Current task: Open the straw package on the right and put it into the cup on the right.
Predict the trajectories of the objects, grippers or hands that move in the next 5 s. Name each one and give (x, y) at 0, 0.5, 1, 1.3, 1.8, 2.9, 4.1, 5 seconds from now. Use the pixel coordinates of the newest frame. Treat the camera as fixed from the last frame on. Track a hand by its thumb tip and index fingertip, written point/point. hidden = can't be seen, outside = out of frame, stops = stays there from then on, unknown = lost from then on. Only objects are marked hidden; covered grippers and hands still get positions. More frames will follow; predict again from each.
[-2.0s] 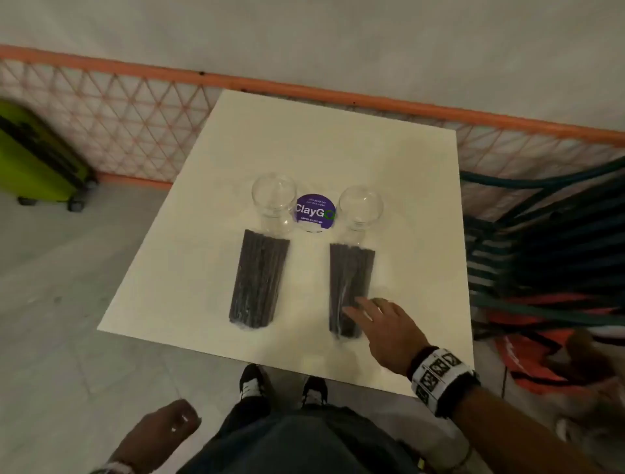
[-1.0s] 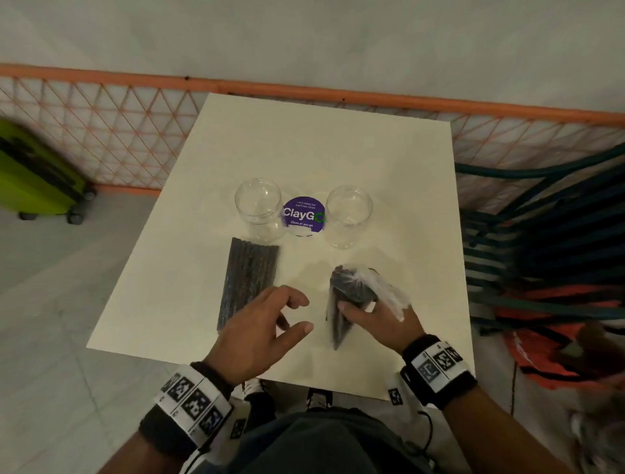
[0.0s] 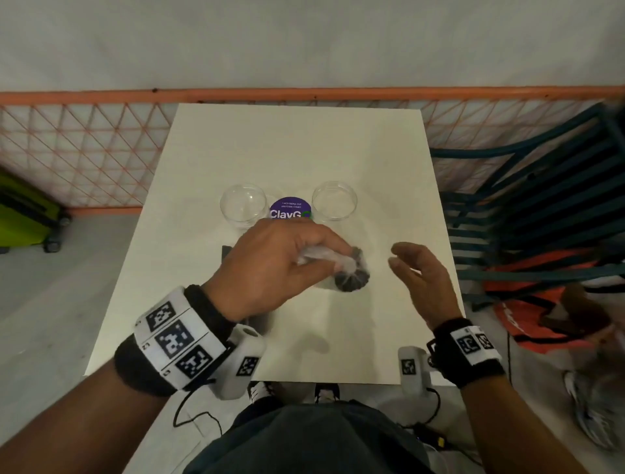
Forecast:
bundle of thin black straws: (350, 275) (350, 278) (330, 267) (333, 280) (345, 280) (342, 274) (343, 280) (335, 284)
clear plastic straw bag: (344, 266) (350, 259) (340, 253) (348, 246) (354, 261) (361, 250) (332, 269) (334, 281)
left hand: (338, 261)/(349, 249) (347, 217)/(352, 207) (365, 224)/(372, 207) (350, 241)/(327, 176) (333, 285)/(330, 261) (337, 285)/(330, 247) (324, 278)/(324, 278) (335, 301)/(326, 269)
right hand: (389, 263)/(392, 250) (342, 301)/(365, 234) (325, 292)/(344, 249) (325, 283)/(336, 263) (337, 294)/(347, 264) (331, 289)/(344, 270) (325, 301)/(340, 258) (320, 317)/(336, 272)

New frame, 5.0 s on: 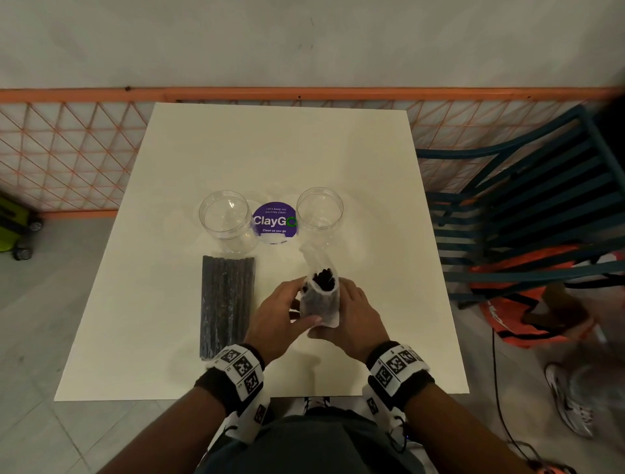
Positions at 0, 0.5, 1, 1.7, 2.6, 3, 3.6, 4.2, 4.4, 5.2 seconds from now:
bundle of thin black straws: (321, 297) (323, 291) (325, 283) (323, 284) (300, 246) (315, 213) (357, 163) (320, 185) (322, 185) (330, 191)
clear plastic straw bag: (320, 293) (321, 297) (324, 282) (322, 301) (305, 263) (319, 232) (366, 169) (324, 181) (327, 177) (366, 152)
left hand: (322, 315)/(312, 281) (313, 311)/(313, 266) (333, 293)/(320, 253) (322, 309)/(324, 285) (312, 220)/(316, 228) (296, 165)/(328, 182) (304, 197)/(302, 203) (304, 198)/(311, 187) (301, 194)/(311, 170) (300, 194)/(296, 176)
right hand: (307, 331)/(322, 283) (300, 310)/(322, 284) (307, 303)/(316, 284) (308, 314)/(316, 278) (327, 254)/(321, 219) (300, 232)/(293, 196) (346, 189)/(362, 169) (311, 203)/(322, 167) (318, 203)/(325, 178) (365, 124)/(364, 122)

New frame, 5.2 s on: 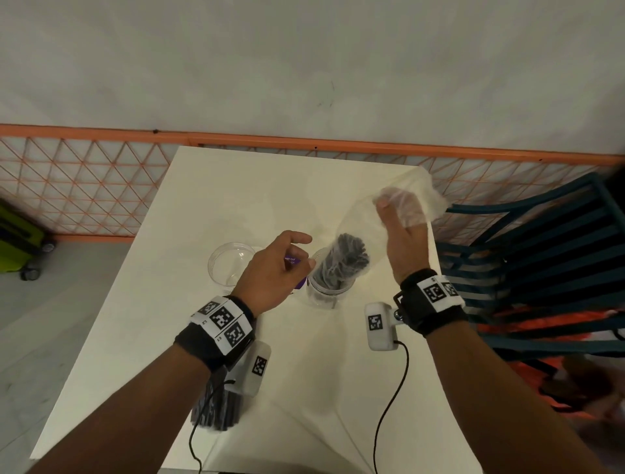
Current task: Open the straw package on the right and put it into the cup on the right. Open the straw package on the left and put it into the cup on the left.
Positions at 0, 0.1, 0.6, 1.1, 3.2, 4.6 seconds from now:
clear plastic straw bag: (381, 224) (389, 214) (383, 206) (386, 196) (486, 310) (239, 400)
left hand: (311, 259)/(308, 240) (310, 263)/(306, 243) (331, 281)/(321, 248) (353, 275)/(330, 246) (349, 277)/(326, 223) (205, 379)/(188, 353)
right hand: (382, 198)/(380, 195) (401, 186)/(397, 185) (405, 159)/(390, 156) (405, 153)/(387, 153) (493, 269)/(484, 280) (290, 384)/(294, 371)

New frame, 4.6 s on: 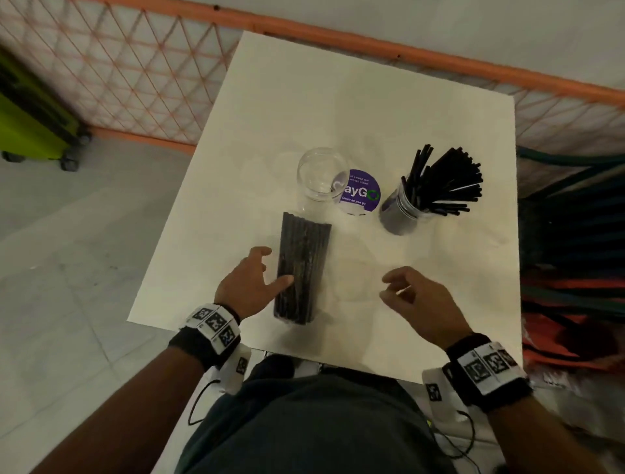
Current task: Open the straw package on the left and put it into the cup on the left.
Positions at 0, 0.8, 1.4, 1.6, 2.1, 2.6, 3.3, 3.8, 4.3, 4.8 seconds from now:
bundle of thick black straws: (302, 268) (312, 259) (323, 245) (317, 245) (302, 248) (304, 249) (308, 234) (309, 240) (316, 247) (312, 243)
clear plastic straw bag: (302, 270) (311, 261) (313, 240) (309, 237) (307, 230) (308, 226) (316, 212) (321, 207) (319, 231) (301, 230)
left hand: (291, 277)/(269, 252) (300, 253)/(285, 226) (305, 249)/(305, 228) (300, 233)/(294, 222) (322, 202)/(320, 193) (326, 198)/(323, 190) (331, 186)/(336, 183) (300, 252)/(284, 181) (299, 265)/(297, 241) (300, 260)/(296, 249)
right hand: (381, 293)/(384, 282) (325, 257)/(329, 250) (308, 265)/(330, 226) (317, 262)/(327, 227) (325, 271)/(342, 205) (315, 273)/(338, 197) (283, 273)/(312, 205) (296, 254)/(314, 221) (299, 272)/(314, 239) (294, 272)/(318, 214)

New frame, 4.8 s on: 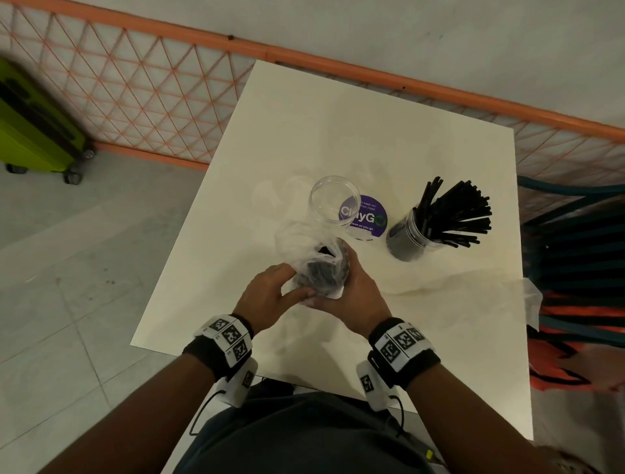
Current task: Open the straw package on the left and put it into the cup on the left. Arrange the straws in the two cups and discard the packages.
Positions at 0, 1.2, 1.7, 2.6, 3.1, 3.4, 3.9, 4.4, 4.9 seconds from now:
bundle of thick black straws: (325, 271) (322, 270) (332, 262) (329, 231) (377, 144) (348, 187) (345, 192) stops
clear plastic straw bag: (314, 258) (320, 288) (331, 267) (317, 253) (391, 126) (375, 142) (417, 133) (533, 177) (408, 307)
left hand: (314, 289)/(307, 275) (330, 301)/(319, 258) (328, 291)/(311, 246) (322, 264)/(335, 236) (345, 77)/(348, 163) (346, 136)/(330, 167) (285, 274)/(280, 267) (286, 282)/(283, 275) (326, 311)/(321, 303)
right hand: (307, 300)/(331, 242) (316, 297)/(324, 268) (312, 282)/(316, 266) (317, 233)/(298, 202) (339, 161)/(361, 139) (347, 166)/(368, 156) (410, 147)/(402, 141) (561, 195)/(590, 177) (452, 307)/(450, 322)

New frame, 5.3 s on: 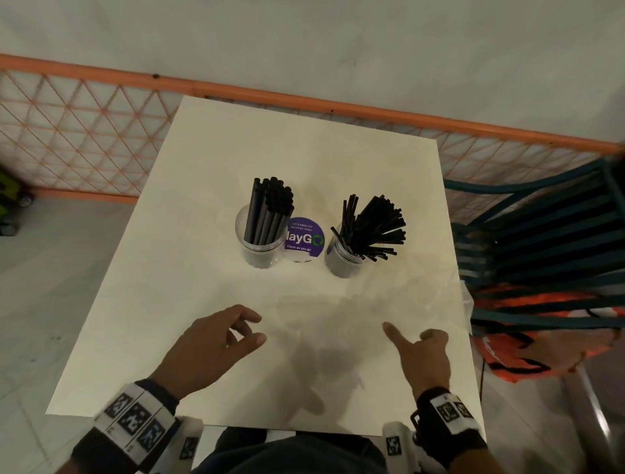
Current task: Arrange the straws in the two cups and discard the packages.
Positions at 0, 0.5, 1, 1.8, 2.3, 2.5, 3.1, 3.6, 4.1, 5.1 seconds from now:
bundle of thin black straws: (365, 234) (365, 234) (365, 234) (365, 234) (365, 234) (365, 234) (374, 220) (379, 216) (377, 213) (380, 216)
bundle of thick black straws: (267, 218) (266, 206) (271, 209) (276, 210) (272, 218) stops
left hand: (266, 336)/(259, 322) (283, 221)/(252, 184) (287, 228)/(275, 192) (290, 229)/(265, 180) (306, 290)/(284, 252) (358, 305)/(320, 231) (377, 253)/(357, 197) (383, 234)/(372, 210) (384, 234)/(381, 209) (393, 230)/(377, 208)
right hand: (390, 324)/(421, 337) (262, 223)/(264, 191) (248, 202)/(274, 170) (253, 196)/(278, 168) (390, 223)/(405, 200) (366, 271)/(411, 213) (357, 227)/(398, 187) (366, 208)/(381, 179) (369, 201)/(375, 189) (375, 205)/(390, 180)

